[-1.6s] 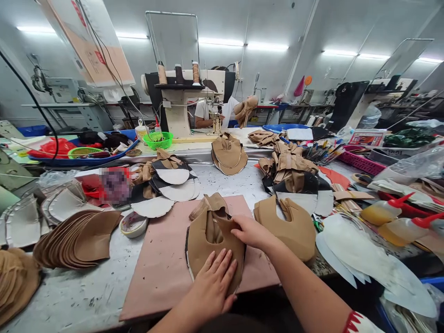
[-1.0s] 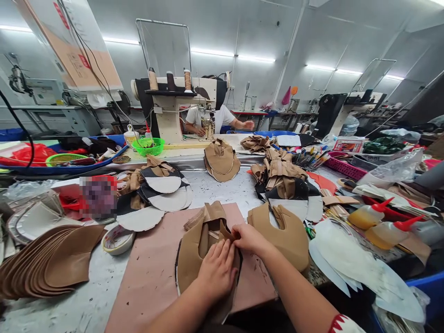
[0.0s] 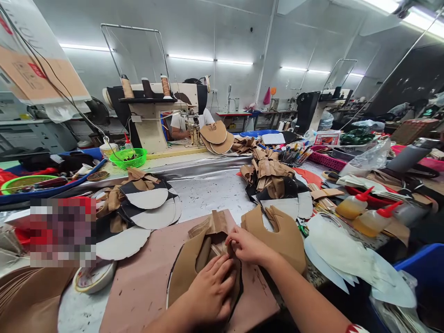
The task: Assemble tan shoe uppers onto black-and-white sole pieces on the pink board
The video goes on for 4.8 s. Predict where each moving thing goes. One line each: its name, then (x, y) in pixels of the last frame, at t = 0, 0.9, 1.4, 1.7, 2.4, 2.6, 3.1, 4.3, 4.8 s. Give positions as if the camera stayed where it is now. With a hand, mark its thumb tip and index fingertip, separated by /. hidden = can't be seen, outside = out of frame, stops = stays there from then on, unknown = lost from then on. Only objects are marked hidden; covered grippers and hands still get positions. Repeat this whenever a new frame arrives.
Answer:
tan shoe upper with lining: (201, 275) (198, 269) (200, 268) (201, 266) (201, 265) (201, 266) (209, 285) (208, 288) (209, 283)
left hand: (225, 302)/(241, 274) (232, 303)/(238, 275) (236, 297)/(240, 262) (238, 268)/(239, 259) (241, 272)/(238, 250) (241, 272)/(238, 249) (213, 286)/(218, 270) (190, 281)/(196, 257) (196, 277)/(201, 260)
right hand: (239, 248)/(228, 246) (230, 233)/(225, 226) (230, 233)/(224, 225) (230, 233)/(225, 225) (230, 233)/(226, 225) (231, 232)/(226, 225) (202, 244)/(198, 243) (206, 238)/(202, 240) (204, 238)/(201, 234)

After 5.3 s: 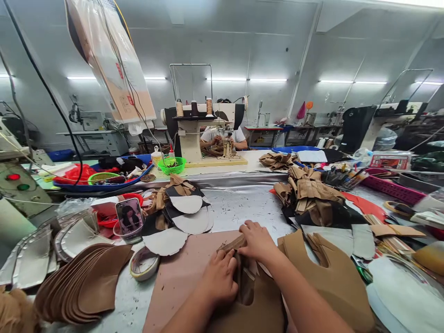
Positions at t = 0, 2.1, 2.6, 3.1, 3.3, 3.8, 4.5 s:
tan shoe upper with lining: (250, 294) (245, 166) stops
left hand: (232, 284)/(239, 267) outside/(359, 310) outside/(398, 320) outside/(418, 331) outside/(433, 297) (244, 278)/(242, 283) (221, 315)/(219, 313)
right hand: (243, 251)/(240, 234) (379, 264)/(384, 262) (395, 273)/(402, 273) outside outside (268, 283)/(275, 287) (257, 310)/(263, 302)

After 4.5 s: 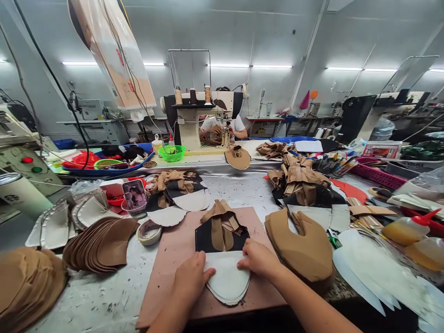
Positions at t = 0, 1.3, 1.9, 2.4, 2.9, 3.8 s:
white toe reinforcement piece: (228, 276) (254, 270) (254, 270) hidden hidden hidden
tan shoe upper: (303, 244) hidden (252, 241) (225, 265) (227, 265) (222, 253)
left hand: (210, 267)/(209, 267) (306, 286)/(300, 256) (243, 235)/(240, 229) (209, 264)/(208, 245) (209, 263)/(208, 249) (247, 286)/(246, 268)

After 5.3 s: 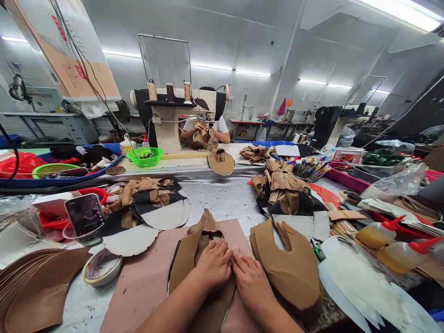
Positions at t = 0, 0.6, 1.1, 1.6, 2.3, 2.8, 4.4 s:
tan shoe upper: (200, 276) (204, 289) (219, 312) (220, 312) (218, 306) (218, 303) (215, 170)
black-and-white sole piece: (160, 207) (160, 207) (160, 207) (160, 207) (160, 207) (160, 207) (149, 226)
right hand: (236, 270)/(227, 259) (203, 259)/(196, 249) (192, 272)/(188, 271) (192, 273)/(189, 270) (205, 246)/(201, 250) (201, 250)/(200, 247) (175, 229)/(166, 225)

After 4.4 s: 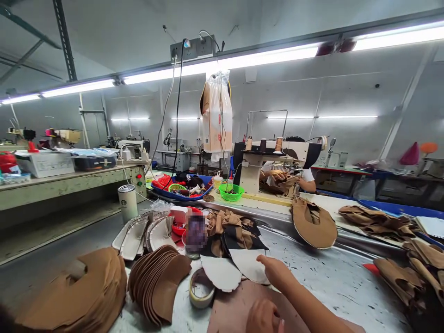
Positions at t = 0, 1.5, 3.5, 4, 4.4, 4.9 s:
black-and-white sole piece: (243, 253) (241, 249) (324, 326) (359, 327) (389, 327) (389, 327)
right hand: (268, 271)/(256, 261) (246, 269)/(241, 255) unknown

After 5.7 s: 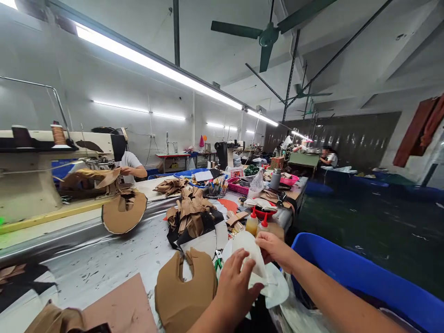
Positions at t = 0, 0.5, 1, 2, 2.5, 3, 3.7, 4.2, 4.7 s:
white toe reinforcement piece: (250, 257) (227, 254) (207, 262) hidden hidden outside outside stops
tan shoe upper: (186, 291) (186, 291) (186, 291) (186, 291) (186, 291) (186, 291) (186, 291) (187, 305) (190, 298)
left hand: (249, 279)/(251, 265) (237, 276)/(244, 269) unknown
right hand: (250, 240)/(257, 244) (241, 263)/(239, 248) (236, 271)/(230, 256) outside outside outside outside outside outside

